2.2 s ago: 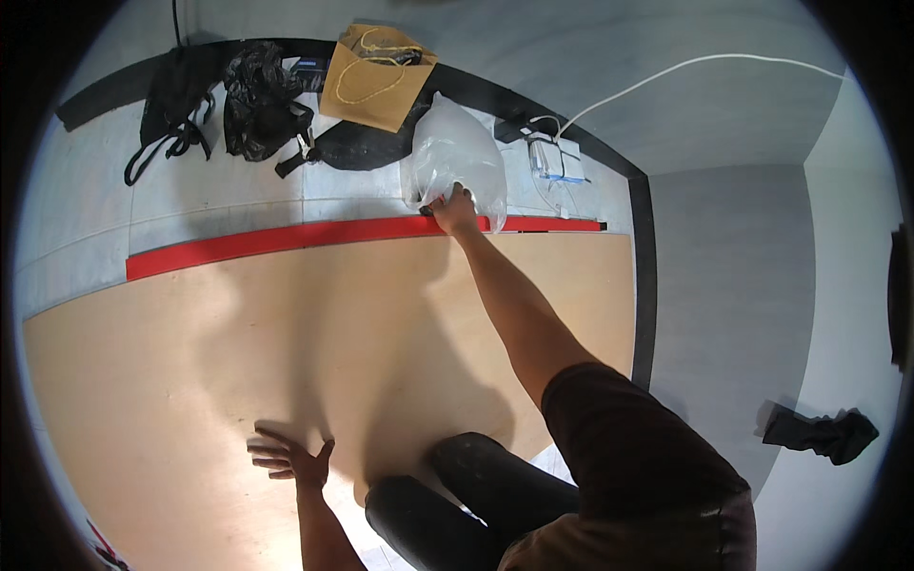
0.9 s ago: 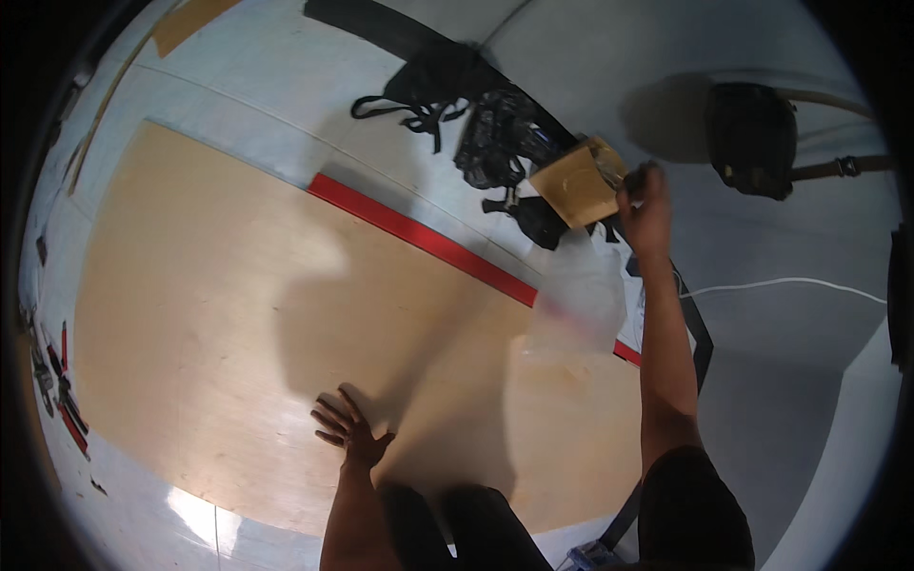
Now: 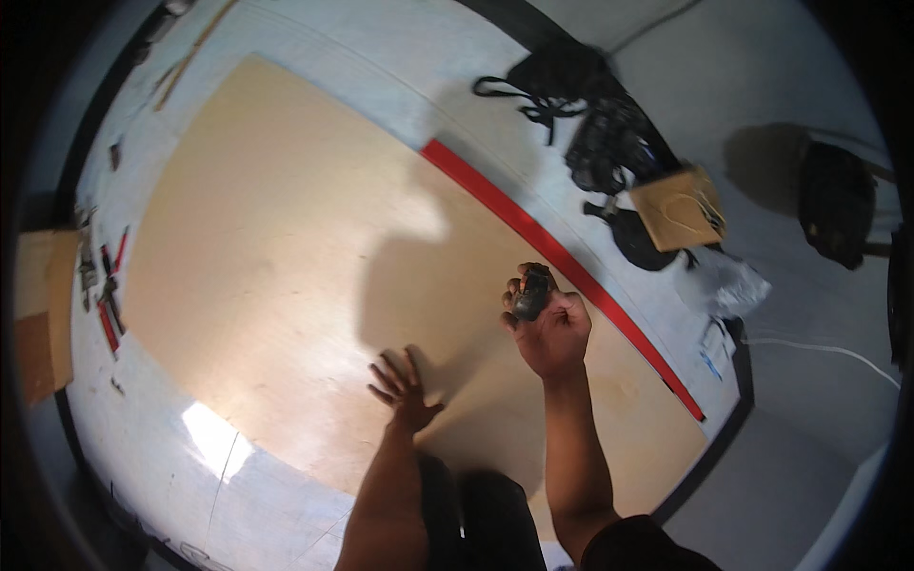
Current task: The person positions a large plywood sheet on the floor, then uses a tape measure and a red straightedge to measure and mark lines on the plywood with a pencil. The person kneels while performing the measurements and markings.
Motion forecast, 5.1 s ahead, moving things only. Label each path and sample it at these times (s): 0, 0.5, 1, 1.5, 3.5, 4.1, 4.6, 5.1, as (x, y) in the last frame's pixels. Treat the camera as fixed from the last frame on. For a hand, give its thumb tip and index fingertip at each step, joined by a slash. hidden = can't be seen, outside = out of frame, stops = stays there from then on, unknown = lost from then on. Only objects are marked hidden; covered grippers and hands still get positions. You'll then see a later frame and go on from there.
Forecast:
black and orange tape measure: (531, 294) (374, 289) (395, 278) (257, 72) (643, 364) (674, 403) (683, 413) (684, 413)
left hand: (449, 405)/(404, 352) (451, 403)/(412, 348) (380, 281)/(330, 246) (380, 270)/(333, 236) (592, 365)/(606, 332) (620, 386)/(635, 359) stops
right hand: (560, 281)/(528, 268) (387, 285)/(363, 249) (389, 248)/(378, 261) (251, 81)/(263, 65) (638, 372)/(647, 359) (672, 411)/(676, 400) (674, 416)/(686, 408) (680, 410)/(687, 412)

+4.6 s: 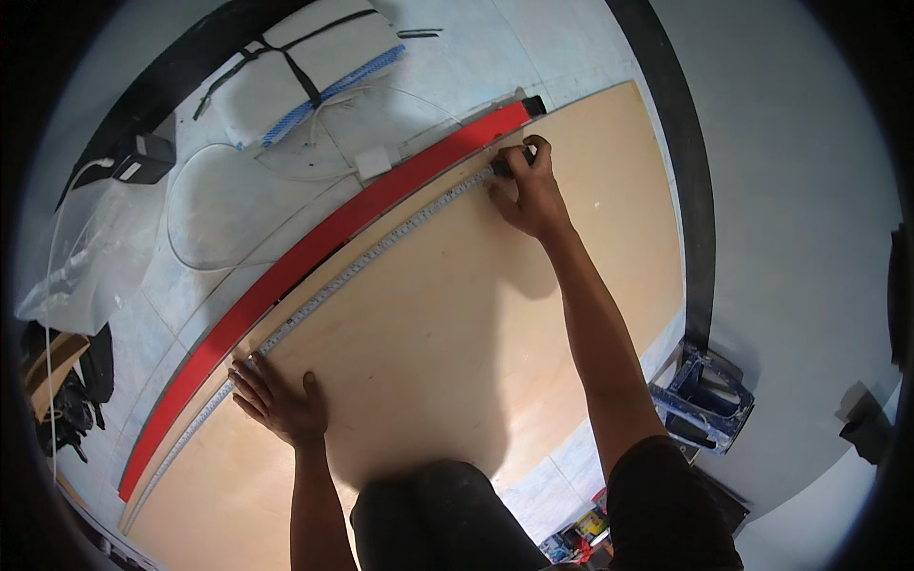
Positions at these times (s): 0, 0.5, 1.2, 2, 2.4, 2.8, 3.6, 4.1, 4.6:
black and orange tape measure: (510, 163) (512, 159) (509, 163) (504, 154) (516, 152) (510, 151) (510, 156) (510, 154) (519, 144)
right hand: (501, 186)/(499, 151) (495, 168)/(510, 153) (493, 176)/(524, 148) (487, 172)/(512, 140) (499, 162)/(520, 139) (494, 168)/(513, 137) (514, 160)/(517, 141) (517, 161)/(520, 139) (518, 154)/(523, 126)

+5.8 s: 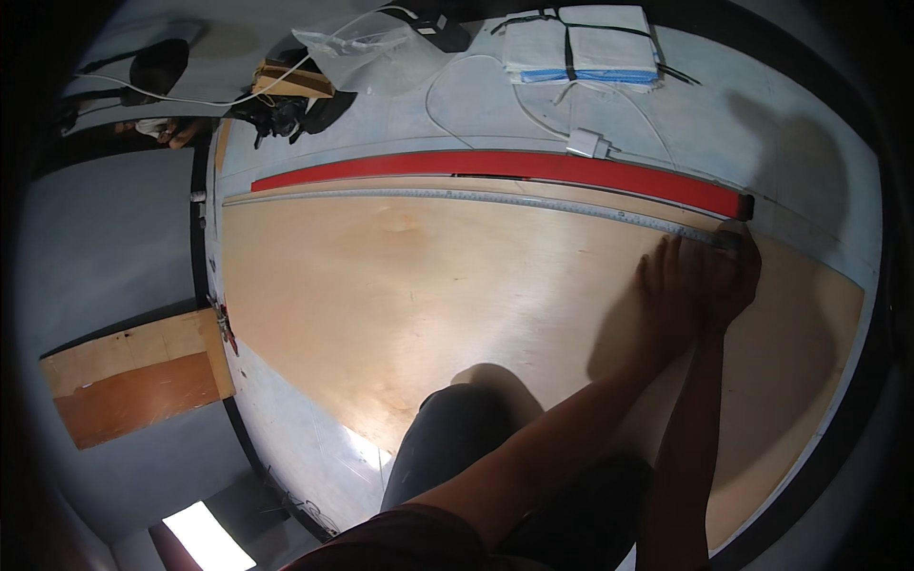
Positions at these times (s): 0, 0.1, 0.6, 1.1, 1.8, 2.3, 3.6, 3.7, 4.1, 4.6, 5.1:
black marking pencil: (490, 177) (490, 177) (490, 177) (490, 177) (490, 177) (464, 175) (460, 168) (519, 154) (760, 222) (723, 195) (710, 201)
right hand: (719, 243)/(738, 225) (725, 243)/(741, 227) (729, 251)/(741, 231) (726, 253)/(742, 230) (510, 196)/(505, 163) (482, 174)/(477, 172) (477, 172)/(480, 164) (510, 157)/(521, 150) (773, 217)/(766, 220) (705, 207)/(700, 201) (692, 213)/(690, 209)

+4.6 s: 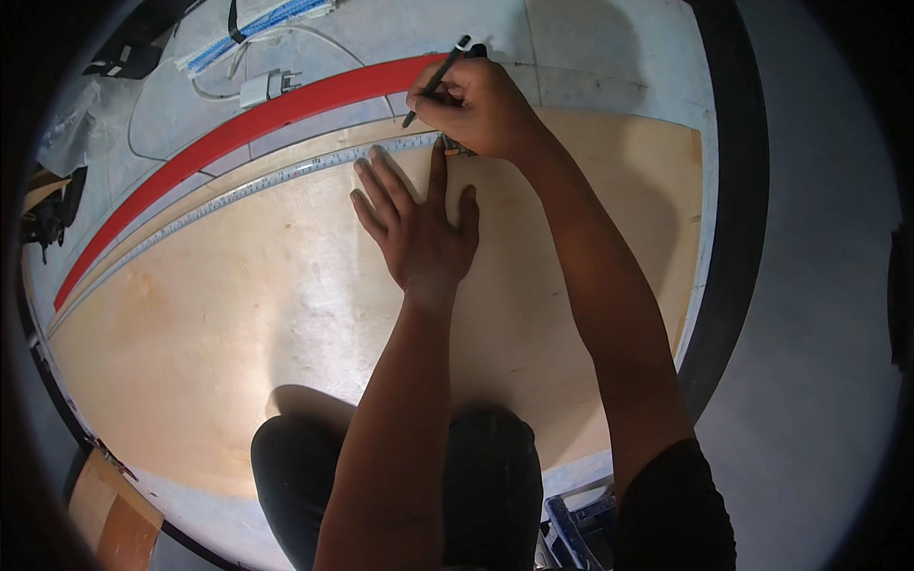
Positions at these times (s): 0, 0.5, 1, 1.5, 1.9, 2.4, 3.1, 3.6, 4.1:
black marking pencil: (437, 80) (423, 94) (428, 85) (428, 92) (428, 95) (427, 93) (425, 84) (427, 95) (426, 97)
right hand: (418, 105)/(412, 100) (406, 120)/(403, 116) (406, 108)/(408, 107) (405, 112)/(411, 114) (405, 123)/(404, 120) (408, 120)/(411, 120) (405, 100)/(414, 101) (407, 116)/(415, 116) (406, 116)/(416, 117)

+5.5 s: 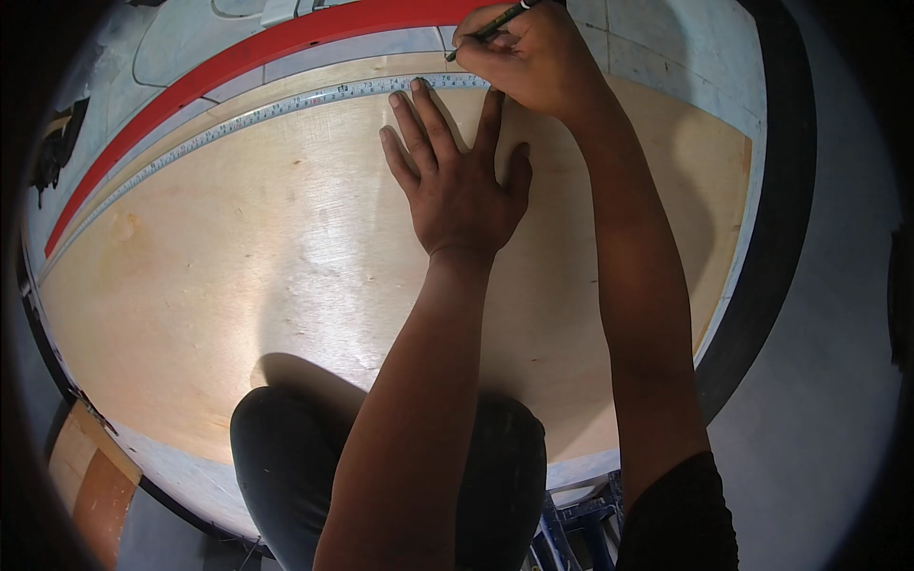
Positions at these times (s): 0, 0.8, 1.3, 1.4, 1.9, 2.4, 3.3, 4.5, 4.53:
black and orange tape measure: hidden hidden hidden hidden hidden hidden hidden (468, 85) (440, 90)
black marking pencil: (491, 27) (492, 29) (492, 30) (493, 30) (491, 29) (487, 33) (489, 32) (497, 41) (467, 39)
left hand: (519, 146)/(496, 89) (520, 146)/(495, 89) (520, 147)/(494, 89) (523, 148)/(492, 91) (524, 148)/(491, 92) (524, 148)/(490, 91) (525, 148)/(491, 92) (513, 154)/(440, 95) (497, 158)/(419, 102)
right hand: (465, 44)/(478, 45) (466, 42)/(477, 46) (468, 46)/(480, 48) (467, 45)/(479, 48) (467, 45)/(479, 48) (466, 47)/(477, 52) (466, 44)/(478, 47) (466, 107)/(461, 58) (442, 110)/(435, 60)

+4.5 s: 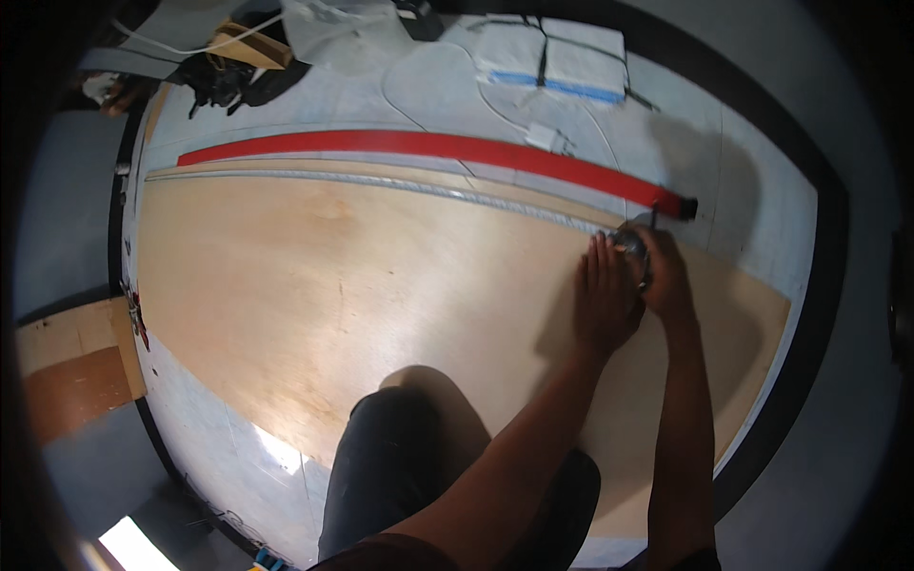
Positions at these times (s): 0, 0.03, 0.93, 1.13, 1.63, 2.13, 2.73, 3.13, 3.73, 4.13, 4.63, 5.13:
black and orange tape measure: (630, 244) (616, 242) (184, 226) (167, 240) (195, 314) outside outside outside (338, 570) (279, 471) (162, 338) (156, 328)
black marking pencil: (653, 223) (639, 217) (181, 211) (162, 228) (186, 296) outside outside outside (297, 532) (267, 451) (157, 331) (153, 324)
left hand: (638, 291)/(611, 243) (629, 291)/(600, 243) (282, 353)/(260, 352) (283, 354)/(264, 353) (283, 352)/(263, 352) (275, 363)/(281, 352) outside (227, 529)/(231, 532) (215, 482)/(229, 471) (235, 403)/(232, 405) (220, 377)/(207, 372) (215, 379)/(210, 371)
right hand: (625, 257)/(631, 226) (613, 254)/(619, 223) (183, 233)/(184, 219) (168, 246)/(166, 235) (192, 318)/(194, 306) (293, 565)/(289, 559) outside outside (333, 565)/(311, 548) (280, 478)/(272, 455) (165, 346)/(165, 340) (158, 334)/(158, 327)

